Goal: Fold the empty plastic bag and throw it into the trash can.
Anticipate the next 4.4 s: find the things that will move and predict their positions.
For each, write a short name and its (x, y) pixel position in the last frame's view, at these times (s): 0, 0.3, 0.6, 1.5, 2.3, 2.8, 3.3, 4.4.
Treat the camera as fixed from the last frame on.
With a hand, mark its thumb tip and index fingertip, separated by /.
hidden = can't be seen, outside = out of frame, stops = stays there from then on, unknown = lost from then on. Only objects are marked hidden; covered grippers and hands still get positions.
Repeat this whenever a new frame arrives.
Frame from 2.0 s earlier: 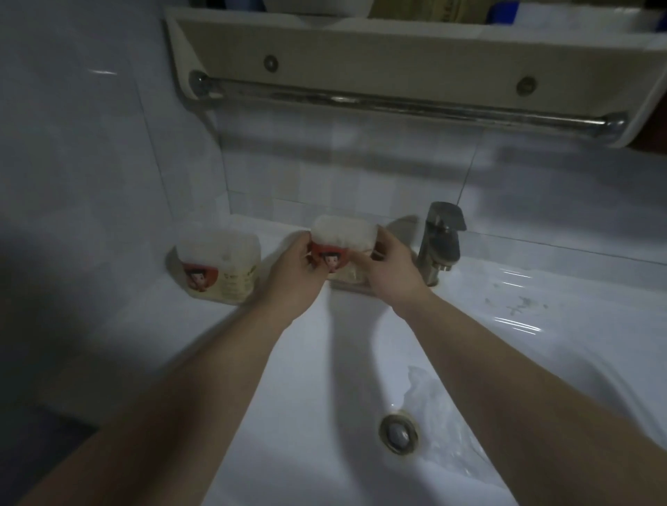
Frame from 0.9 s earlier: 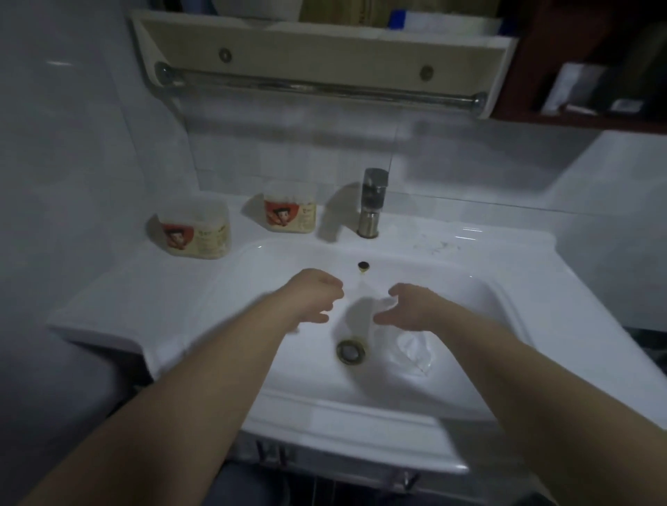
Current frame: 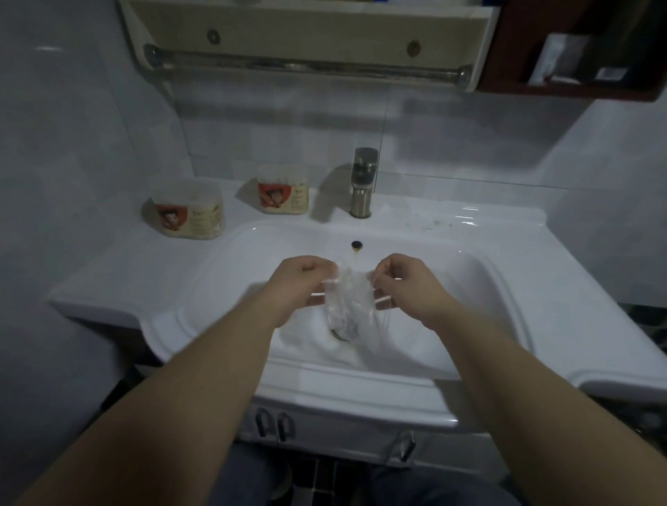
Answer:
clear plastic bag: (354, 307) (356, 272) (353, 268) (359, 249) (350, 279) (378, 286) (372, 283) (350, 286)
left hand: (333, 267)/(337, 271) (293, 250)/(304, 254) (297, 247)/(305, 251) (342, 280)/(339, 274) (302, 259)/(301, 277) (339, 281)/(334, 285) (323, 277)/(322, 278) (286, 246)/(293, 223)
right hand: (373, 276)/(378, 280) (404, 258)/(405, 270) (401, 243)/(388, 270) (369, 275)/(381, 278) (400, 269)/(413, 269) (415, 263)/(427, 252) (432, 266)/(438, 258) (381, 288)/(376, 293)

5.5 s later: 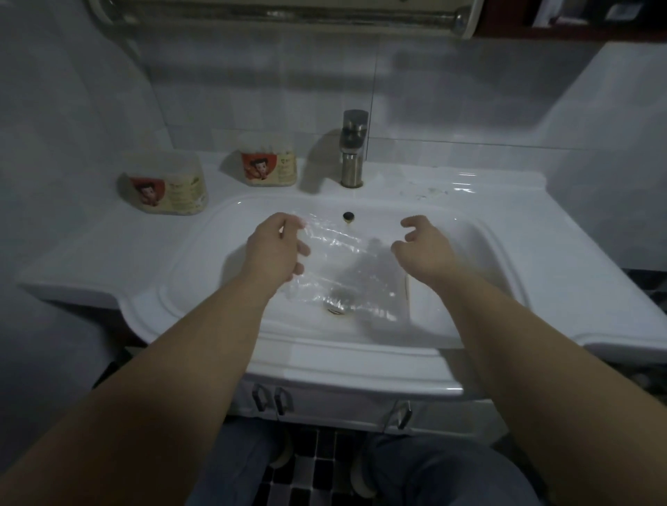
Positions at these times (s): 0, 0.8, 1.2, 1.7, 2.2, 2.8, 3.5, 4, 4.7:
clear plastic bag: (348, 269) (360, 266) (345, 252) (347, 261) (345, 239) (347, 251) (355, 273) (342, 262) (342, 259)
left hand: (288, 219)/(303, 224) (287, 215)/(293, 242) (318, 239)/(321, 242) (331, 252)/(333, 244) (321, 249)/(319, 233) (324, 255)/(324, 245) (341, 283)/(348, 271) (337, 262)/(338, 248) (336, 260)/(336, 249)
right hand: (398, 240)/(403, 222) (390, 227)/(382, 243) (383, 230)/(372, 230) (369, 243)/(369, 226) (379, 240)/(361, 231) (371, 262)/(360, 250) (369, 262)/(375, 258) (347, 267)/(347, 263) (342, 265)/(342, 247)

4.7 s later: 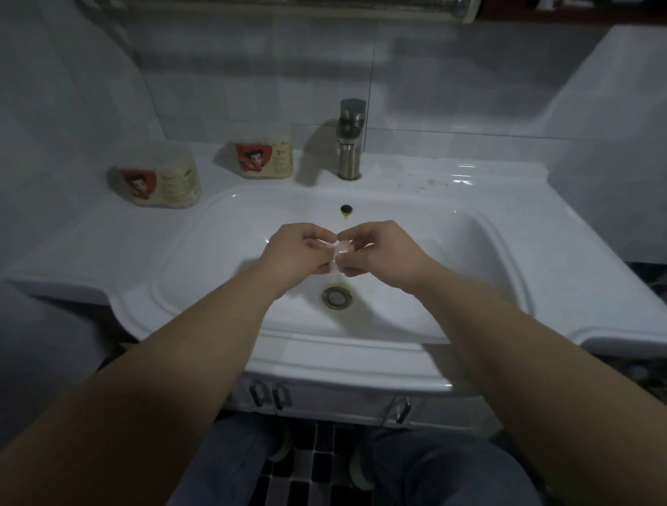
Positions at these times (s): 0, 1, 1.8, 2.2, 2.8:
clear plastic bag: (340, 252) (364, 236) (661, 265) outside outside
left hand: (333, 254)/(333, 243) (360, 243)/(357, 226) (606, 274)/(608, 258) outside (655, 416)/outside
right hand: (339, 259)/(339, 240) (363, 234)/(370, 219) outside outside outside

